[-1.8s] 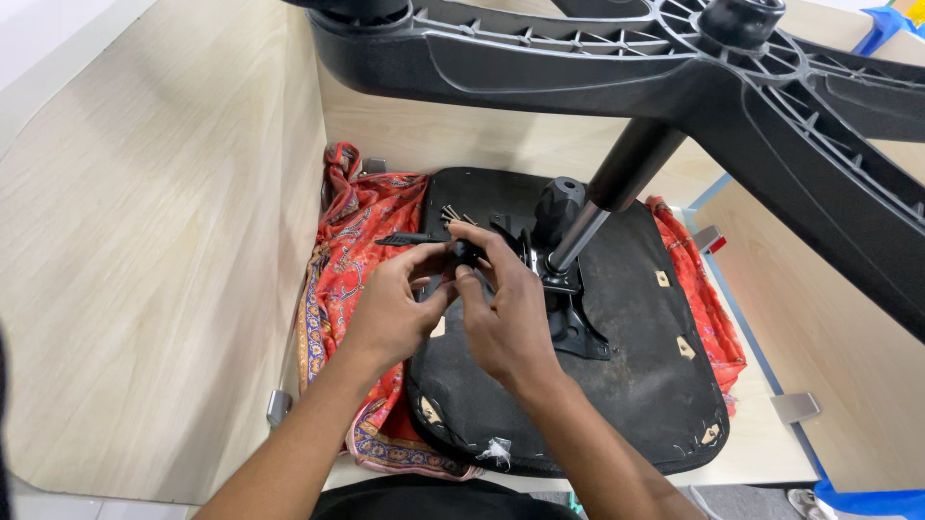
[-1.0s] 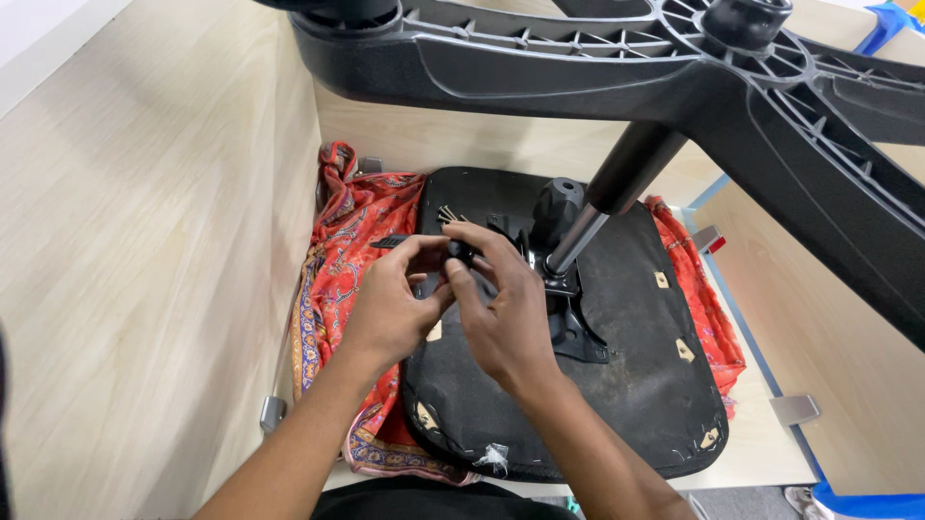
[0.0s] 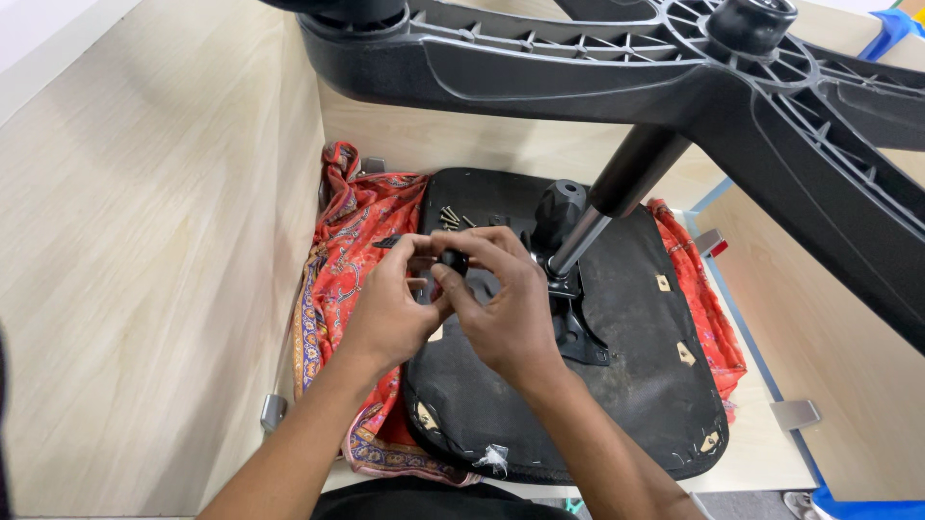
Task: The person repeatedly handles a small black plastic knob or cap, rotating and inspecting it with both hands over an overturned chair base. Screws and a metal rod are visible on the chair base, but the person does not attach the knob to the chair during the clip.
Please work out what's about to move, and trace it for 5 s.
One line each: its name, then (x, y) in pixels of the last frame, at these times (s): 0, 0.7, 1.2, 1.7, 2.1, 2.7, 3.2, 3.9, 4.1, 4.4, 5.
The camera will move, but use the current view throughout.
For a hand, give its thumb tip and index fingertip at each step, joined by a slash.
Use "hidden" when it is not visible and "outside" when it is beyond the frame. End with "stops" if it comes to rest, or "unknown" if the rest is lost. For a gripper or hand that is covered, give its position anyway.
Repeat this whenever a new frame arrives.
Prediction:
right hand: (444, 273)/(440, 238) (439, 273)/(443, 231) (432, 277)/(433, 242) (437, 281)/(436, 239) (437, 283)/(444, 246) (439, 274)/(436, 230) (448, 278)/(445, 230) (426, 280)/(425, 244) (440, 271)/(433, 233) (436, 271)/(435, 228) (460, 262)/(455, 225)

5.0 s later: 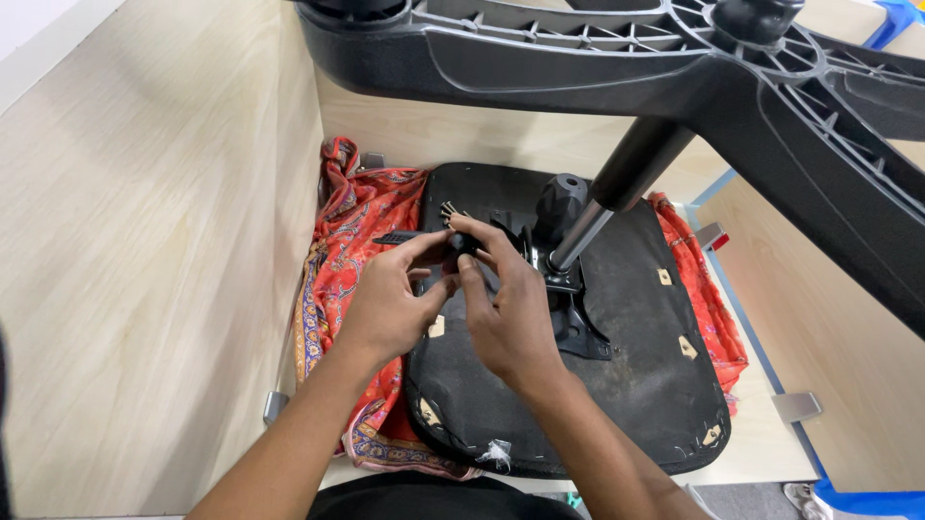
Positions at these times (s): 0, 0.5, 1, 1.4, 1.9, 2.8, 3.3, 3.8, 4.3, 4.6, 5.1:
black knob-like screwdriver handle: (460, 247) (456, 245) (460, 244) (452, 261) (454, 278) (451, 303) (444, 297) (443, 293) (461, 275) (456, 294) (445, 287)
left hand: (460, 279)/(455, 239) (457, 280)/(448, 241) (466, 274)/(458, 236) (460, 283)/(439, 251) (457, 294)/(452, 260) (445, 323)/(443, 288) (442, 316)/(447, 277) (441, 318)/(454, 256) (460, 292)/(453, 250) (459, 305)/(449, 265) (441, 302)/(437, 267)
right hand: (458, 258)/(453, 221) (460, 255)/(451, 220) (464, 255)/(455, 223) (440, 272)/(443, 233) (442, 286)/(449, 253) (448, 327)/(458, 288) (444, 315)/(448, 282) (436, 303)/(451, 274) (451, 286)/(460, 251) (442, 298)/(451, 264) (431, 298)/(440, 265)

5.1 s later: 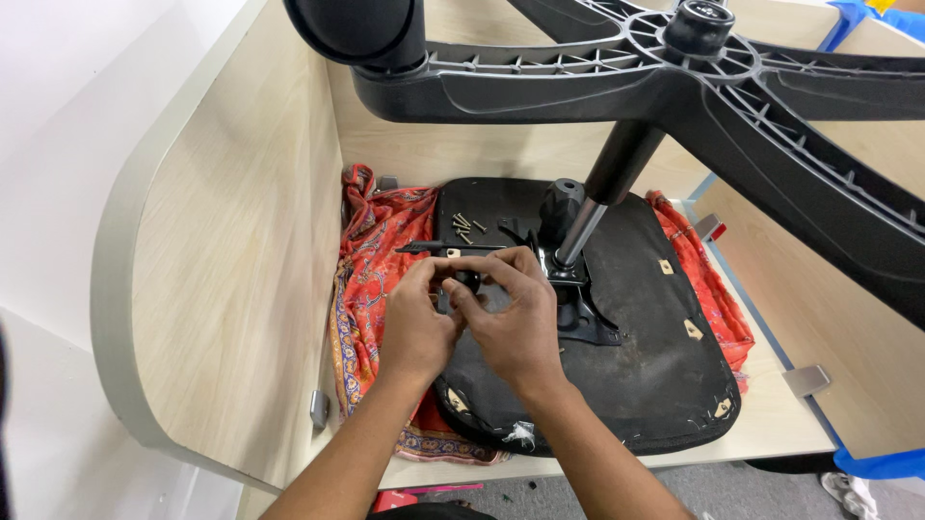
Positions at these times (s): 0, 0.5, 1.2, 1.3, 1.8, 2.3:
black knob-like screwdriver handle: (465, 280) (471, 270) (474, 273) (475, 275) (477, 266) (482, 258)
left hand: (463, 293)/(457, 263) (470, 281)/(462, 250) (476, 283)/(462, 257) (476, 283)/(468, 251) (482, 282)/(477, 246) (479, 279)/(474, 239)
right hand: (455, 290)/(460, 261) (466, 277)/(468, 248) (463, 287)/(472, 250) (468, 284)/(474, 251) (475, 276)/(477, 243) (481, 270)/(483, 234)

